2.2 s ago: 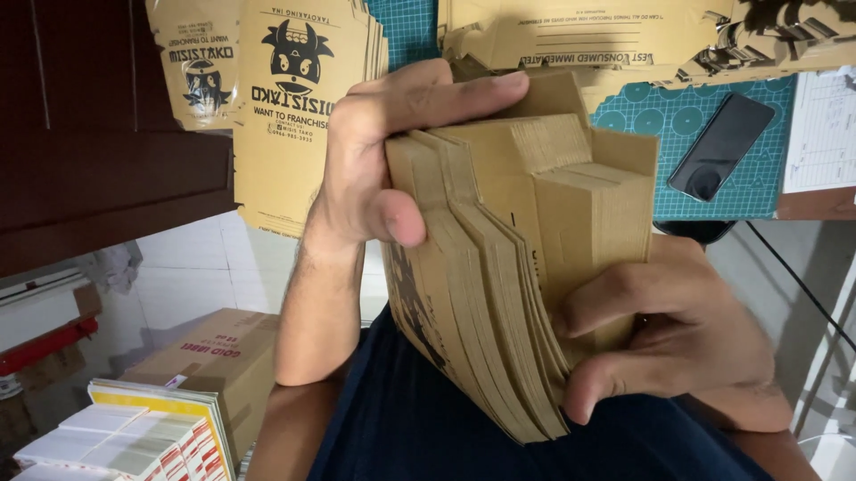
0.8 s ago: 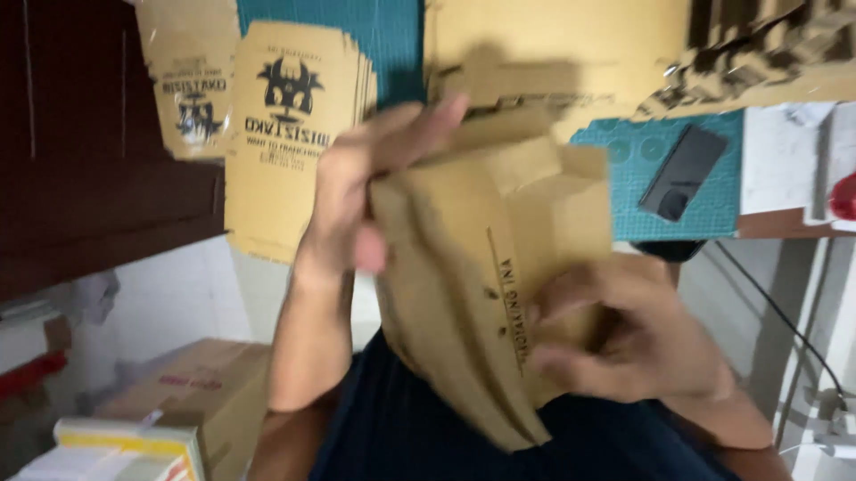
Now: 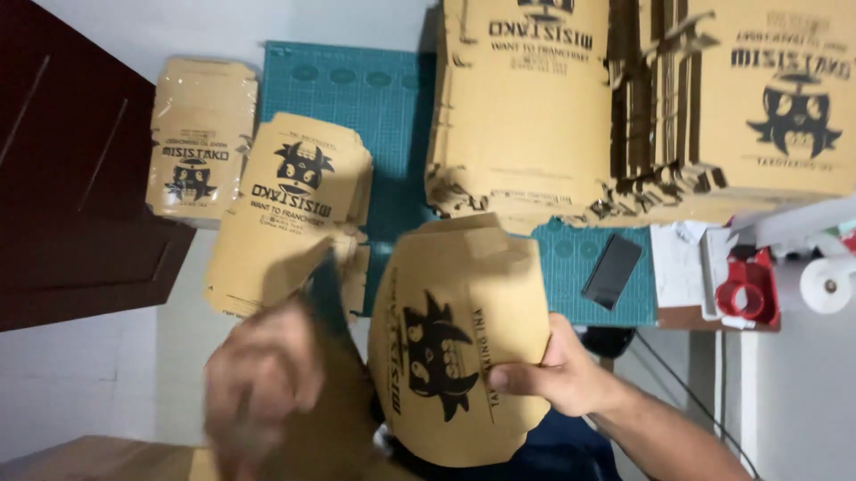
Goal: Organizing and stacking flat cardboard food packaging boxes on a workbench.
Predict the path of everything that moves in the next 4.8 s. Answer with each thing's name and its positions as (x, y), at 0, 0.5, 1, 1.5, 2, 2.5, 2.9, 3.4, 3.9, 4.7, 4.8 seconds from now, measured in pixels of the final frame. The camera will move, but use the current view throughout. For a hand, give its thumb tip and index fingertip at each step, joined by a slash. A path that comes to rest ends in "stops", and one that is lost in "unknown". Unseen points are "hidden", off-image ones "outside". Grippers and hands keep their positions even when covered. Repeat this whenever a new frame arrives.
thick bundle of flat printed cardboard boxes: (457, 345) (677, 104) (538, 74) (548, 93) stops
thin bundle of flat printed cardboard boxes: (321, 387) (215, 391) (196, 361) (279, 409) (279, 373) (229, 274) (259, 226) (262, 220) (264, 210) (355, 331) (359, 340)
thick bundle of flat printed cardboard boxes: (288, 207) (288, 207) (288, 207) (288, 207) (288, 207) (288, 207) (281, 209) (273, 213) (264, 216) (352, 322) (354, 331)
left hand: (270, 425)/(258, 440) (200, 463)/outside (227, 422)/(205, 434) (269, 399)/(245, 356) (155, 372)/(173, 349) (184, 339)/(196, 347) (230, 286)/(211, 319) (236, 296)/(226, 298) (233, 264)/(231, 268) (211, 370)/(209, 329) (229, 357)/(232, 319)
right hand: (488, 377)/(480, 359) (629, 267)/(772, 202) (544, 171)/(521, 154) (417, 417)/(394, 341) (325, 382)/(338, 377) (273, 202)/(273, 186) (286, 140)/(303, 118) (295, 140)/(316, 121) (304, 112)/(329, 117) (485, 270)/(451, 266) (477, 287)/(446, 287)

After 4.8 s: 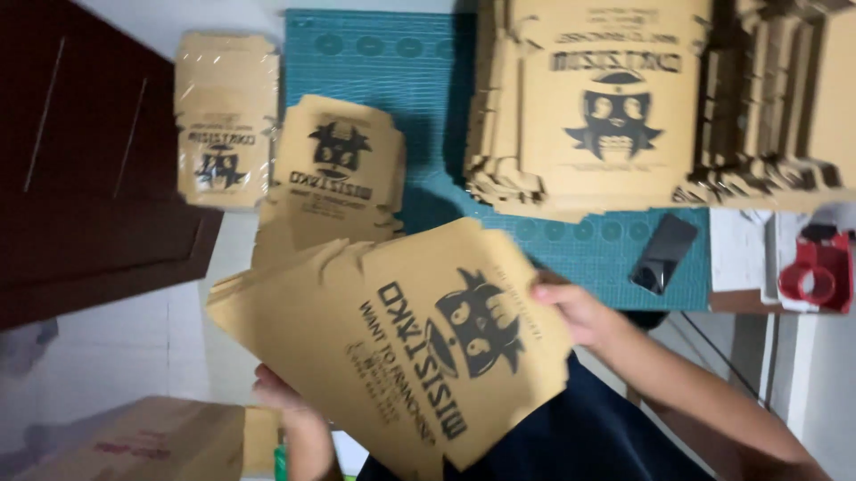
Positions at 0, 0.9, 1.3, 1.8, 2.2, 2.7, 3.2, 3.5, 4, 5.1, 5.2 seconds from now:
thin bundle of flat printed cardboard boxes: (401, 345) (527, 433) (560, 436) (568, 425) (562, 408) (539, 398) (546, 390) (543, 386) (540, 386) (547, 389) (548, 389)
thick bundle of flat printed cardboard boxes: (395, 331) (557, 391) (575, 408) (557, 408) (549, 400) (553, 378) (559, 372) (559, 366) (566, 363) (576, 365) (577, 366)
left hand: (275, 362)/(274, 321) (548, 368)/(509, 322) (574, 364)/(515, 320) (566, 354)/(522, 310) (557, 338)/(520, 299) (537, 319)/(559, 220) (549, 310)/(567, 222) (548, 307)/(564, 222) (558, 304)/(579, 227) (567, 311)/(586, 230) (568, 311)/(586, 229)
right hand: (524, 293)/(489, 288) (597, 471)/(558, 401) outside/(591, 383) outside/(586, 390) (687, 475)/(587, 348) (662, 434)/(599, 377) (672, 477)/(624, 378) (642, 408)/(641, 334) (656, 475)/(632, 380) outside/(639, 407) outside/(637, 406)

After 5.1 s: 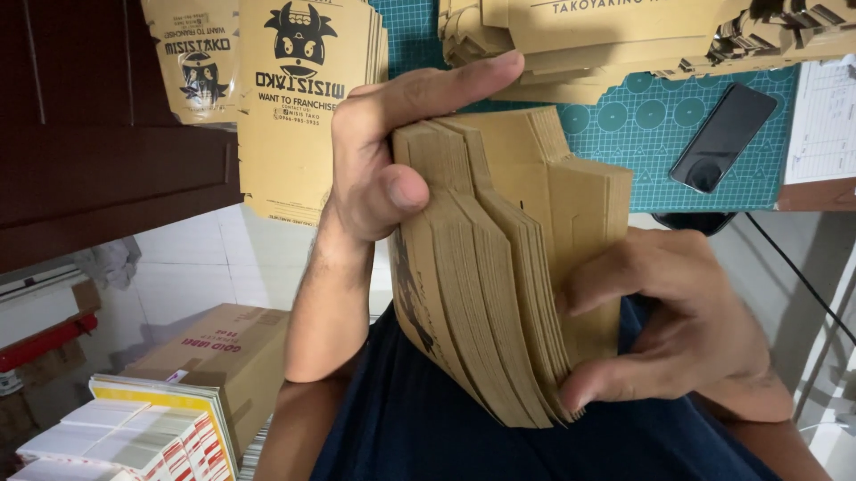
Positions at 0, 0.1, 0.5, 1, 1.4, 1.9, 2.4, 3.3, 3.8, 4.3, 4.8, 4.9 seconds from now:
thin bundle of flat printed cardboard boxes: (431, 294) (432, 294) (443, 295) (467, 311) (465, 315) (443, 297) (424, 272) (438, 284) stops
thick bundle of flat printed cardboard boxes: (522, 267) (523, 267) (530, 262) (562, 273) (561, 279) (547, 262) (534, 236) (550, 248) (559, 240) stops
left hand: (407, 185)/(500, 72) (405, 184)/(502, 70) (416, 183)/(511, 67) (449, 211)/(529, 82) (441, 221)/(515, 96) (416, 195)/(503, 75) (410, 155)/(502, 46) (429, 164)/(518, 46) (436, 164)/(523, 46) stops
right hand: (572, 410)/(576, 316) (573, 407)/(574, 314) (593, 371)/(583, 302) (619, 421)/(611, 328) (613, 421)/(607, 333) (586, 330)/(606, 315) (559, 403)/(581, 310) (587, 347)/(633, 296) (569, 415)/(588, 319) (575, 399)/(584, 316) (563, 418)/(578, 319) (564, 408)/(576, 317)

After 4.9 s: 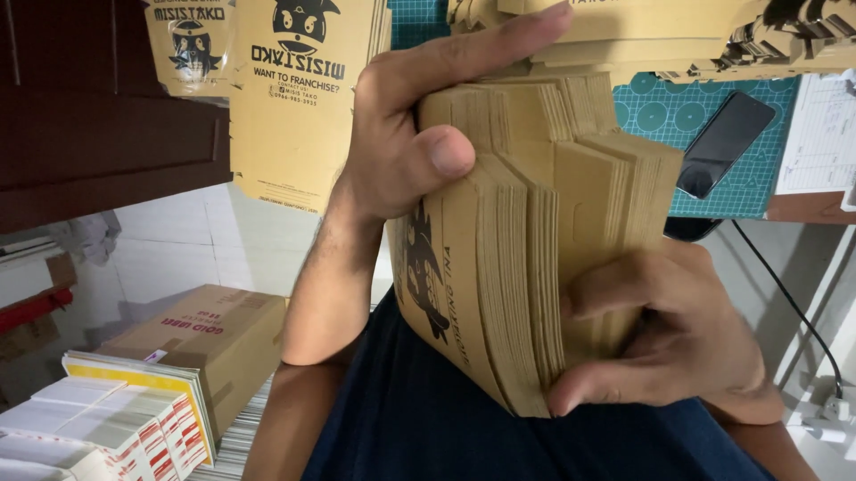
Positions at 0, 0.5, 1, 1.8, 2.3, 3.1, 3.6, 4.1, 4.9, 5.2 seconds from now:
thin bundle of flat printed cardboard boxes: (448, 274) (446, 275) (445, 274) (441, 269) (444, 269) (444, 279) (447, 286) (293, 356) (123, 379) (170, 337)
thick bundle of flat printed cardboard boxes: (575, 234) (577, 230) (579, 229) (579, 216) (587, 212) (586, 224) (549, 239) (420, 296) outside outside
left hand: (462, 145)/(551, 25) (457, 143)/(543, 29) (457, 143)/(536, 18) (454, 130)/(536, 3) (460, 129)/outside (455, 144)/(531, 7) (385, 161)/(480, 24) (208, 316)/(322, 254) (5, 401)/(53, 394) (51, 326)/(15, 324)
right hand: (563, 407)/(581, 316) (569, 398)/(580, 314) (577, 333)/(624, 305) (553, 394)/(575, 316) (564, 422)/(568, 319) (550, 395)/(569, 326) (529, 332)/(573, 297) (461, 360)/(443, 293) outside outside

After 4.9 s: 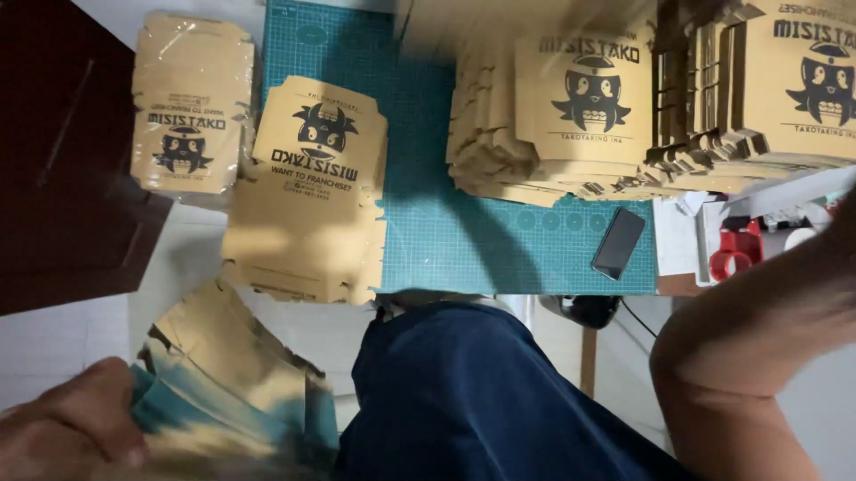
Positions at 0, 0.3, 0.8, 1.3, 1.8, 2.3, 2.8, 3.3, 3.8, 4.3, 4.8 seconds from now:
thin bundle of flat printed cardboard boxes: (214, 448) (241, 415) (258, 319) (271, 340) (272, 348) (279, 345) (280, 343) (286, 335) (295, 328) (295, 344) (264, 325)
thick bundle of flat printed cardboard boxes: (522, 20) (764, 88) (618, 83) (590, 94) (590, 102) (587, 98) (598, 103) (590, 102) (588, 97) (564, 60) (569, 50)
left hand: (83, 480)/(122, 477) (90, 404)/(41, 404) (154, 299)/(145, 342) (172, 323)/(169, 350) (176, 344)/(169, 327) (187, 338)/(180, 319) (194, 336)/(182, 323) (192, 330)/(195, 323) (216, 308)/(216, 302) (203, 319)/(190, 352) (145, 292)/(146, 313)
right hand: (841, 252)/(823, 228) (795, 148)/(772, 105) (628, 128)/(609, 137) (602, 163)/(581, 175) (605, 158)/(602, 166) (602, 154)/(598, 158) (616, 144)/(617, 147) (602, 149)/(594, 154) (598, 147)/(593, 154) (585, 152)/(570, 161) (598, 156)/(585, 173)

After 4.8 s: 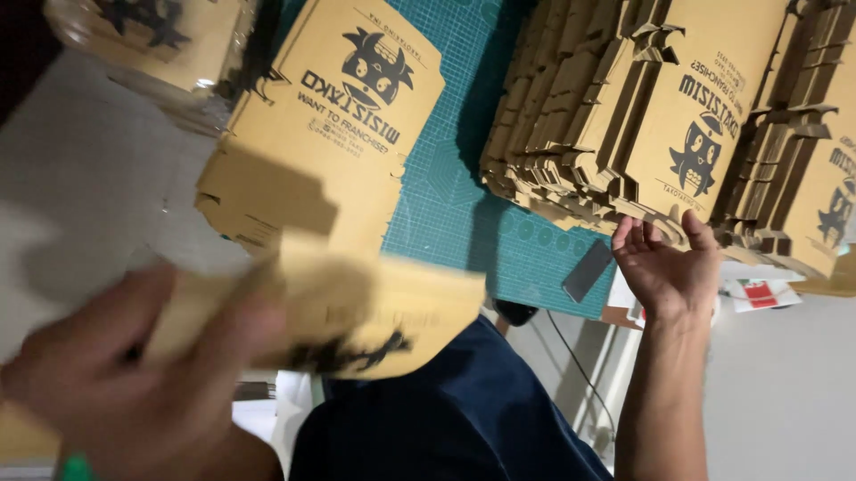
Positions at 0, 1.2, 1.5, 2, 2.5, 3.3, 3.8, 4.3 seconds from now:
thin bundle of flat printed cardboard boxes: (321, 314) (313, 137) stops
thick bundle of flat printed cardboard boxes: (702, 107) (743, 69) (747, 59) (753, 72) (749, 67) outside (485, 271) (509, 319)
left hand: (260, 280)/(251, 309) (587, 96)/(565, 98) (634, 115)/(597, 119) (640, 124)/(624, 135) (624, 85)/(577, 80) outside (332, 372)/(344, 332) (406, 377)/(397, 360)
right hand: (685, 218)/(660, 226) (771, 166)/(737, 160) (782, 163)/(738, 162) (791, 168)/(759, 160) (781, 177)/(755, 168) (826, 268)/(801, 223) (614, 429)/(629, 380) (617, 352)/(610, 332)

